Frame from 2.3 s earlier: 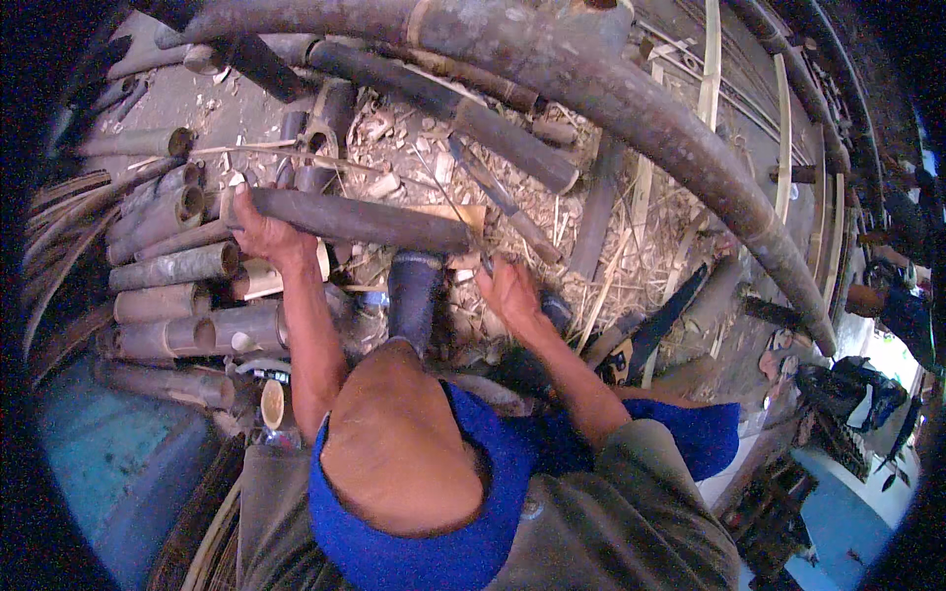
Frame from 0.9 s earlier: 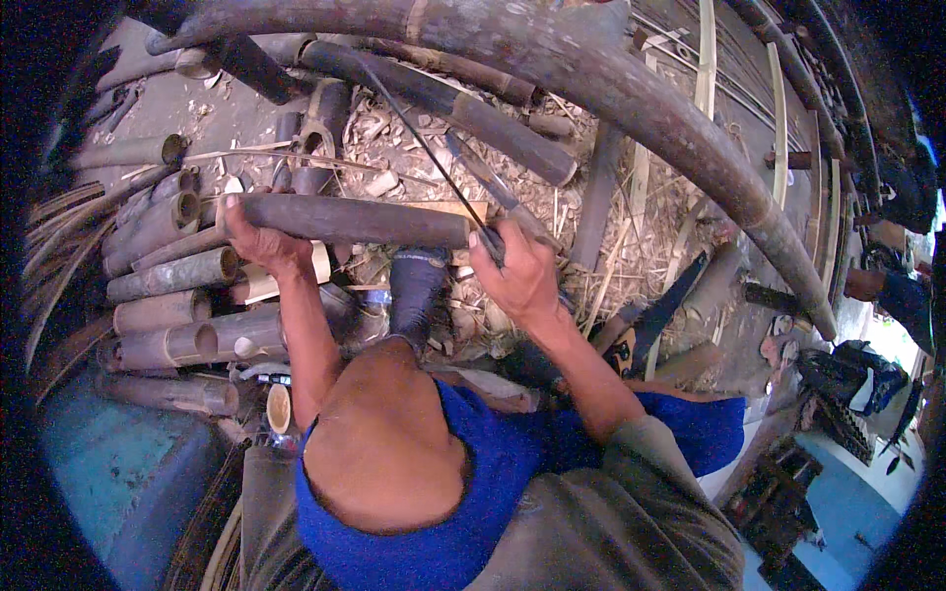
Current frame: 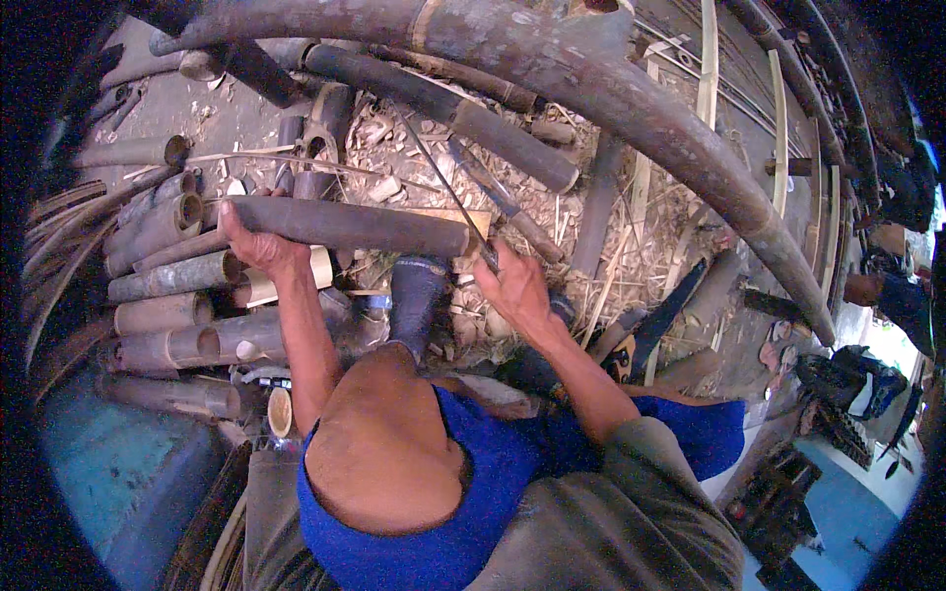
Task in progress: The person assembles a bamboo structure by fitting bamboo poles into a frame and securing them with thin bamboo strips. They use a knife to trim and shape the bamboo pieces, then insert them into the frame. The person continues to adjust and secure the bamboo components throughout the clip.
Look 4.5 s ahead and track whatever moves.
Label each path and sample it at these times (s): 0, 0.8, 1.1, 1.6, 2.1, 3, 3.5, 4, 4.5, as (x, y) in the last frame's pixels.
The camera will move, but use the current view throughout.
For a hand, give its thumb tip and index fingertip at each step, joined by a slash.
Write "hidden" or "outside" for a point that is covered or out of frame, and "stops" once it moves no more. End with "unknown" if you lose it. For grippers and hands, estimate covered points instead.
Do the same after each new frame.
black machete: (446, 188) (462, 204) (466, 204) (437, 179) (435, 175) (442, 168) (456, 194) (443, 170) (457, 193)
right hand: (478, 263)/(495, 253) (491, 270)/(505, 270) (487, 266)/(504, 264) (474, 261)/(492, 253) (476, 253)/(490, 237) (478, 253)/(494, 250) (487, 268)/(502, 263) (480, 252)/(497, 247) (488, 265)/(503, 262)

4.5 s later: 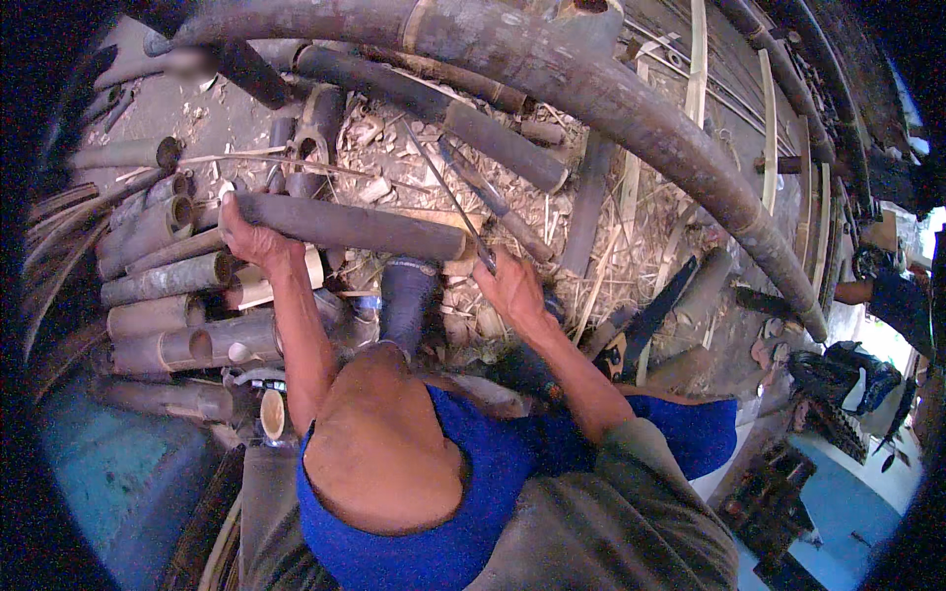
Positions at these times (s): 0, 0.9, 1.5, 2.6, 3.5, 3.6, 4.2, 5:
black machete: (448, 194) (442, 188) (438, 182) (446, 184) (434, 167) (453, 214) (462, 223) (480, 250)
left hand: (225, 201)/(238, 193) (226, 203)/(242, 194) (226, 202)/(239, 195) (221, 199)/(242, 193) (211, 208)/(233, 197) (215, 205)/(234, 195) (205, 215)/(234, 196) (204, 221)/(234, 197)
right hand: (479, 265)/(494, 262) (475, 264)/(488, 255) (472, 261)/(488, 256) (472, 255)/(488, 241) (471, 251)/(485, 244) (472, 269)/(490, 263) (482, 273)/(496, 271) (480, 270)/(493, 261)

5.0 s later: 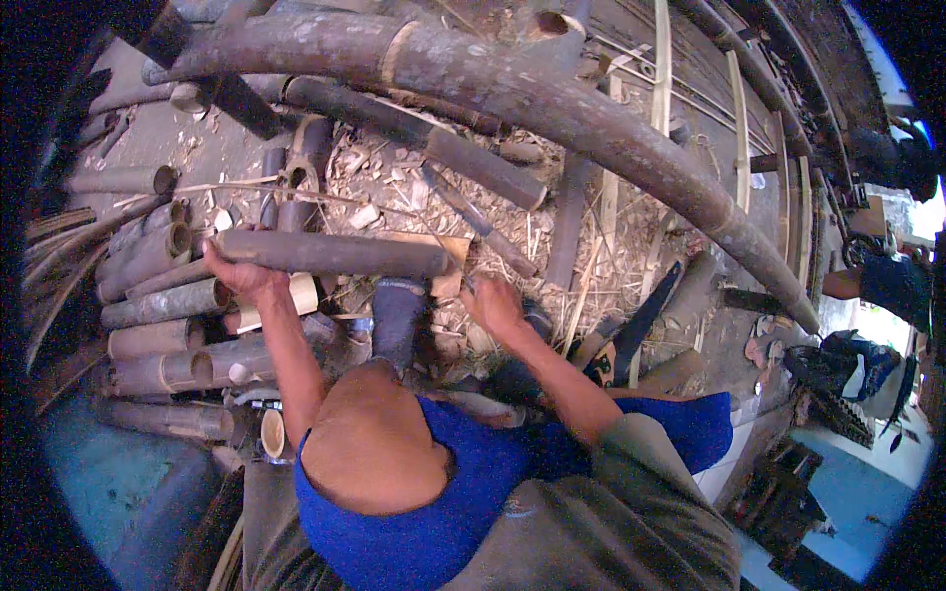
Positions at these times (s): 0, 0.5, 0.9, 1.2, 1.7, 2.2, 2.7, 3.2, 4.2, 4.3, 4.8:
dark bamboo tube: (331, 254) (336, 274) (521, 212) (572, 206) (570, 224) stops
black machete: (464, 269) (442, 252) stops
flat split bamboo slat: (610, 199) (610, 199) (610, 199) (610, 199) (610, 199) (610, 199) (633, 190) (584, 208) (471, 248) (465, 257) (435, 282)
left hand: (202, 250)/(229, 226) (176, 261)/(211, 235) (297, 200)/(315, 190) (312, 235)/(326, 234) (343, 276)/(348, 276) (336, 272)/(346, 271) (335, 267)/(346, 269) (373, 250)/(378, 248) (378, 297)/(354, 280) (376, 299)/(350, 277) (339, 267)/(313, 257)
right hand: (465, 288)/(478, 279) (429, 306)/(449, 254) (501, 270)/(526, 264) (562, 230)/(560, 227) (595, 240)/(613, 233) (592, 228)/(591, 229) (628, 223)/(648, 218) (559, 238)/(547, 237) (467, 255)/(480, 218) (460, 265)/(475, 232) (447, 283)/(481, 278)

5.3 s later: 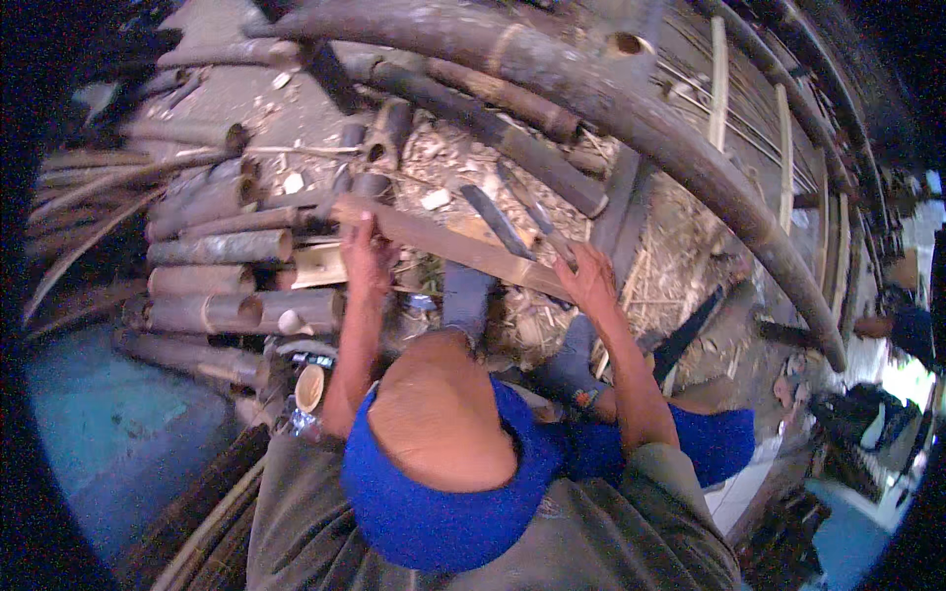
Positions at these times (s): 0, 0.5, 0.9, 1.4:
flat split bamboo slat: (491, 260) (484, 260) (469, 275) (487, 242)
left hand: (368, 214)/(371, 214) (344, 214)/(348, 209) (342, 229)/(334, 226) (364, 219)/(342, 217)
right hand: (557, 258)/(570, 242) (555, 246)/(565, 234) (525, 244)/(542, 231) (564, 205)/(583, 187)

